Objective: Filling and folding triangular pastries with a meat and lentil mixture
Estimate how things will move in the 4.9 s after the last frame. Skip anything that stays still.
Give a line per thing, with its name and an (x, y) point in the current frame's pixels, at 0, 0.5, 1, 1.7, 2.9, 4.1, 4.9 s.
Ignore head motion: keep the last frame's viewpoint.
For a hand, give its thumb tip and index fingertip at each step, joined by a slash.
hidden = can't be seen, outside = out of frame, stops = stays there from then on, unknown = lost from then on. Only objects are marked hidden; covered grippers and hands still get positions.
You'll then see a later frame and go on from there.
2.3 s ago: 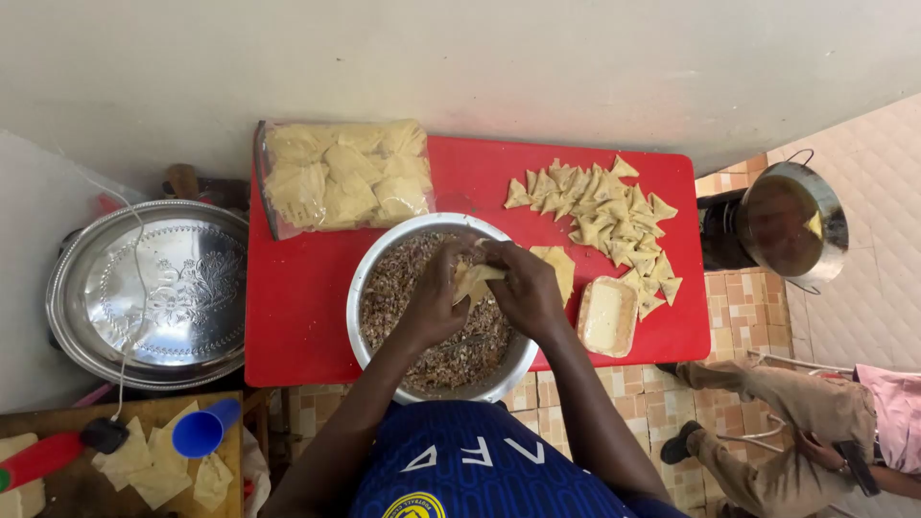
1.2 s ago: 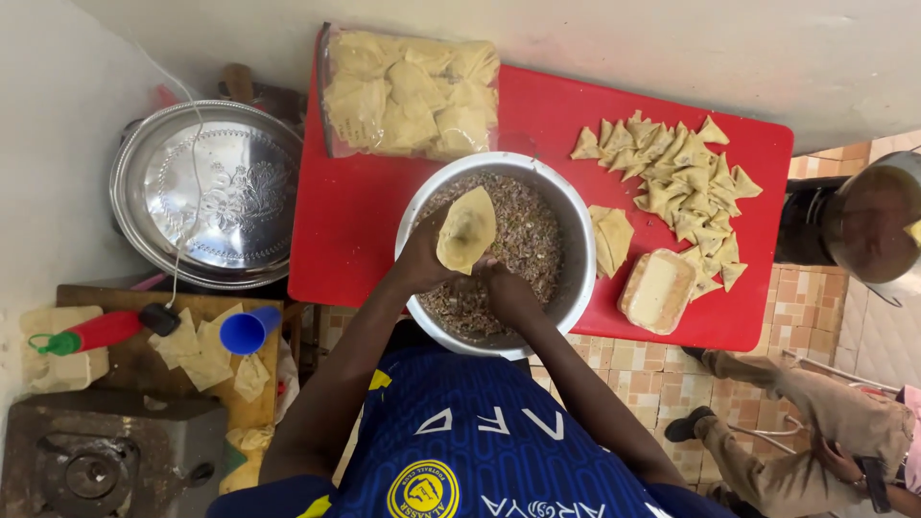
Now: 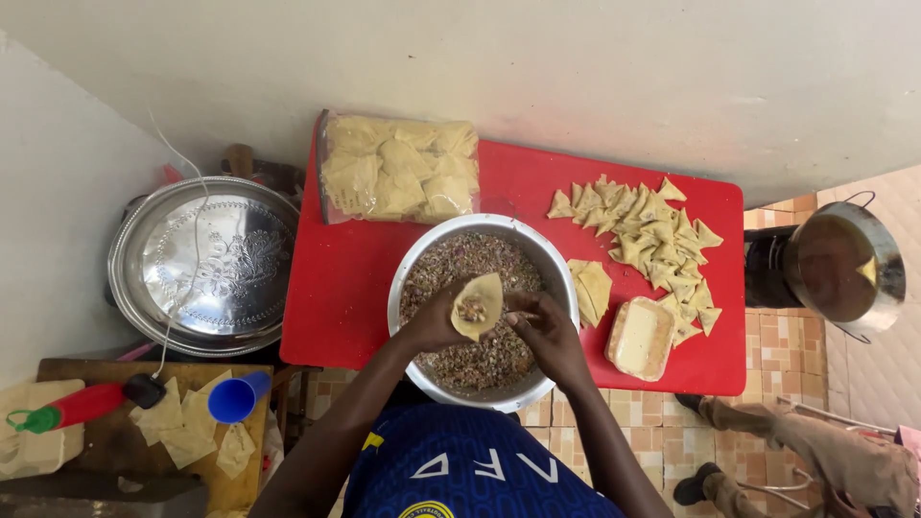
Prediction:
triangular pastry wrapper: (476, 305) (482, 287) (498, 303) (568, 303) (604, 323) hidden hidden
left hand: (481, 342)/(483, 287) (506, 317)/(498, 311) (508, 325)/(514, 320) (572, 311)/(570, 297) (601, 347)/(612, 310) (702, 234)/(696, 223) (564, 296)/(564, 293)
right hand: (505, 315)/(512, 298) (520, 331)/(517, 297) (514, 313)/(517, 292) (579, 319)/(592, 303) (648, 343)/(665, 327) (683, 364)/(692, 354) (619, 282)/(621, 268)

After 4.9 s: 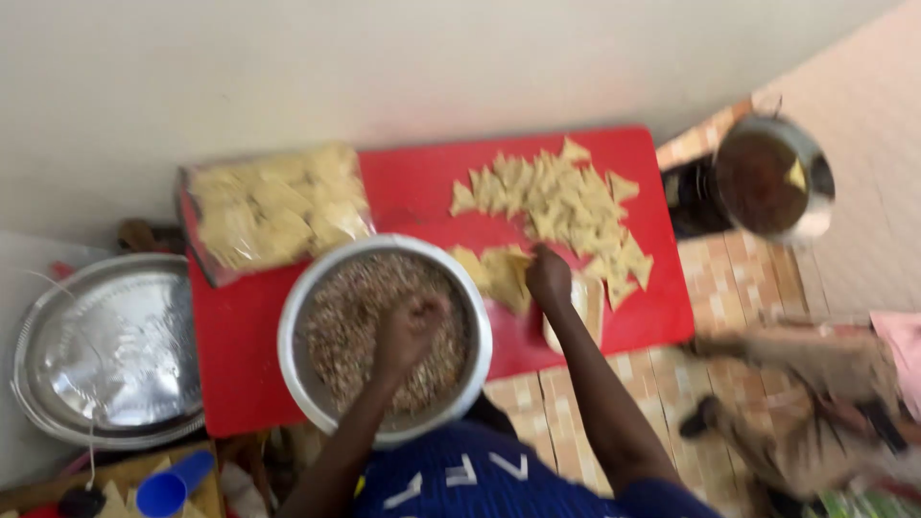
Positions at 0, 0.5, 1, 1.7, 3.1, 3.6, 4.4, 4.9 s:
triangular pastry wrapper: (514, 276) (427, 294) (376, 324) (345, 341) (293, 338) (339, 347) (336, 374) (335, 338)
metal spoon: hidden hidden hidden hidden (386, 384) (379, 334) hidden hidden
left hand: (442, 311)/(445, 307) (428, 319)/(429, 275) (363, 340)/(348, 319) (361, 406)/(351, 326) (312, 363)/(292, 319) (353, 381)/(349, 339) (361, 389)/(358, 341) (356, 378)/(356, 349)
right hand: (532, 265)/(532, 250) (461, 293)/(463, 273) (389, 317)/(398, 294) (360, 305)/(355, 298) (415, 380)/(411, 376) (394, 353)/(385, 345) (321, 364)/(321, 318) (353, 399)/(332, 370)

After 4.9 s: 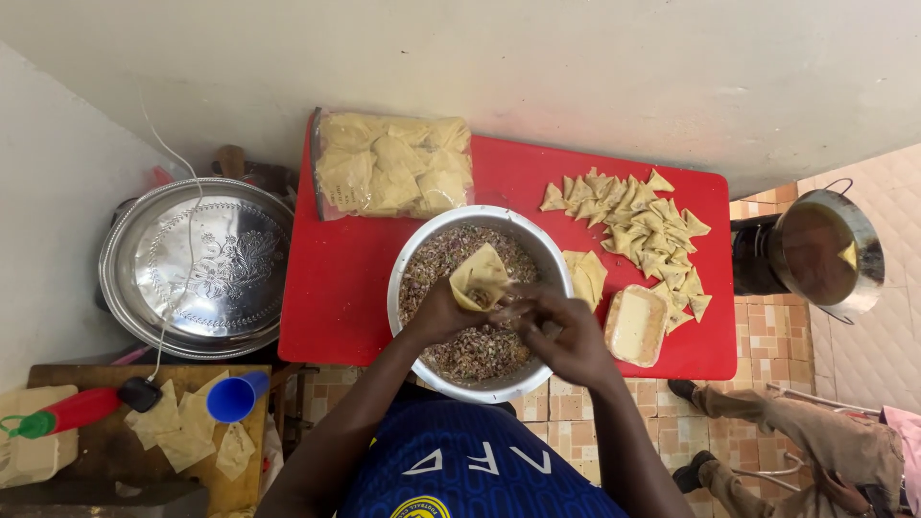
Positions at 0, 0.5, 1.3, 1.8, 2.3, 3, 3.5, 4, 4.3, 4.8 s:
triangular pastry wrapper: (479, 279) (490, 286) (550, 305) (554, 292) (594, 284) (609, 284) (598, 255) (671, 258) (719, 220) hidden
left hand: (496, 318)/(492, 294) (497, 324)/(502, 306) (554, 260)/(578, 260) (560, 285)/(555, 278) (604, 287)/(597, 275) (590, 305)/(591, 279) (590, 249)/(581, 227) (674, 276)/(648, 266) (720, 230)/(708, 226) (629, 199)/(634, 189)
right hand: (516, 328)/(506, 297) (507, 332)/(486, 297) (548, 312)/(560, 284) (620, 355)/(632, 342) (606, 343)/(621, 341) (604, 313)/(622, 278) (595, 290)/(619, 290) (675, 319)/(705, 302) (710, 347)/(724, 334) (628, 307)/(630, 292)

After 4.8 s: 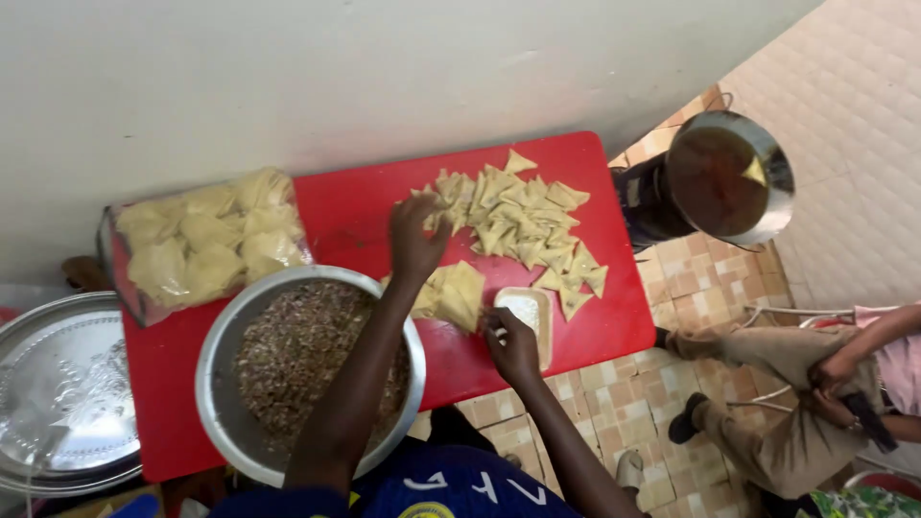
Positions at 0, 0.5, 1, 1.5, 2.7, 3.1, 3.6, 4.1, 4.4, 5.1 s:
triangular pastry wrapper: (460, 294) (453, 303) (355, 316) (323, 354) (243, 370) (195, 401) (219, 377) (156, 394) (144, 400) (142, 407)
left hand: (444, 217)/(442, 207) (292, 343)/(296, 334) (342, 367)/(362, 328) (328, 369)/(346, 334) (250, 372)/(232, 346) (235, 405)/(225, 364) (252, 406)/(229, 355) (207, 433)/(186, 392) (207, 425)/(175, 396) (194, 434)/(154, 389)
right hand: (486, 330)/(485, 312) (473, 294)/(472, 285) (394, 319)/(408, 289) (321, 340)/(320, 322) (274, 362)/(261, 346) (201, 374)/(186, 371) (338, 375)/(344, 369) (337, 365)/(341, 362) (391, 392)/(403, 399) (329, 398)/(324, 390)

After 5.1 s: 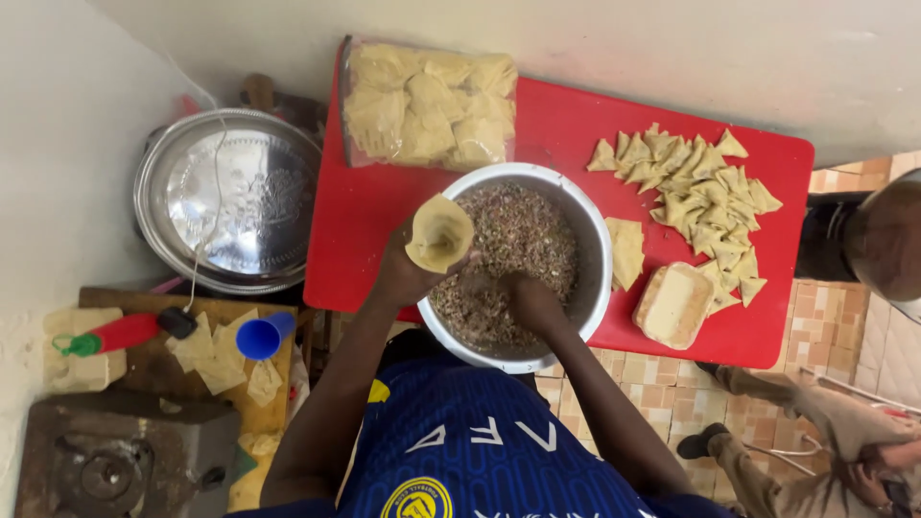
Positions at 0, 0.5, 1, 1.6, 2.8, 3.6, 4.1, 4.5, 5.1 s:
triangular pastry wrapper: (439, 235) (452, 237) (497, 260) (501, 279) (520, 279) (603, 268) (617, 259) (647, 270) (661, 272)
metal spoon: (484, 282) (509, 304) (547, 238) hidden hidden hidden hidden hidden hidden
left hand: (460, 276)/(440, 223) (463, 278)/(448, 205) (493, 283)/(503, 242) (507, 304)/(510, 269) (535, 315)/(549, 290) (606, 266)/(604, 255) (621, 264)/(628, 246) (612, 276)/(619, 246) (658, 279)/(664, 258)
right hand: (515, 293)/(504, 285) (540, 317)/(529, 308) (565, 271)/(561, 259) (519, 269)/(537, 244) (542, 291)/(538, 270) (643, 340)/(662, 328) (656, 309)/(678, 325) (669, 310)/(712, 278) (662, 281)/(701, 265)

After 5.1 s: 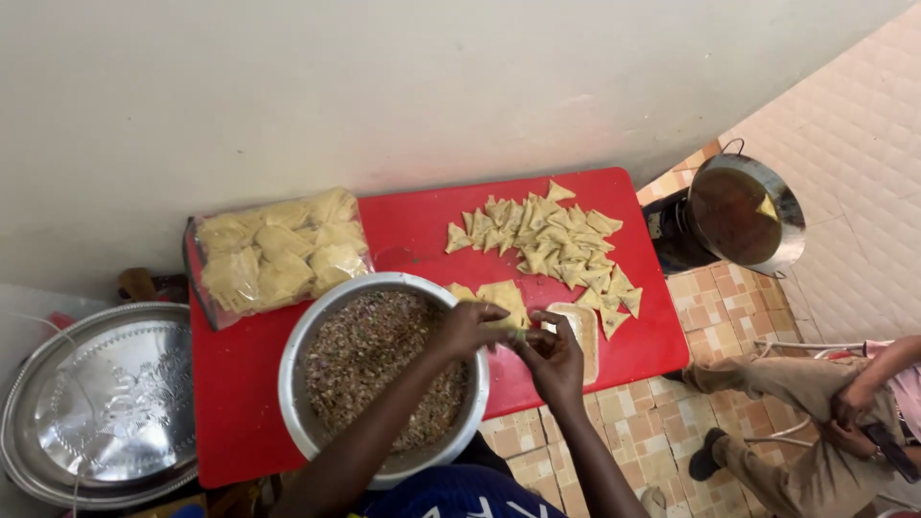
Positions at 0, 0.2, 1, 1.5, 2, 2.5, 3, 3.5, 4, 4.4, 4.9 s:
triangular pastry wrapper: (507, 329) (516, 247) hidden hidden hidden hidden hidden hidden hidden hidden hidden
triangular pastry wrapper: hidden (512, 304) (500, 308) (460, 296) (398, 330) (356, 354) (331, 385) (266, 392) (310, 378) (311, 397) (316, 413)
metal spoon: hidden hidden hidden hidden hidden hidden hidden hidden (387, 370) (387, 341) hidden
left hand: (510, 336)/(512, 314) (513, 242)/(507, 252) (456, 314)/(457, 301) (455, 331)/(457, 311) (385, 343)/(379, 327) (369, 355)/(339, 327) (367, 406)/(367, 366) (307, 421)/(300, 366) (336, 403)/(328, 347) (345, 419)/(341, 367) (358, 434)/(355, 384)
right hand: (503, 340)/(532, 313) (558, 341)/(571, 323) (515, 337)/(503, 312) (478, 320)/(489, 291) (411, 339)/(420, 310) (379, 355)/(379, 343) (392, 373)/(400, 366) (400, 397)/(392, 388) (409, 380)/(406, 377) (405, 361)/(403, 366) (361, 399)/(351, 383)

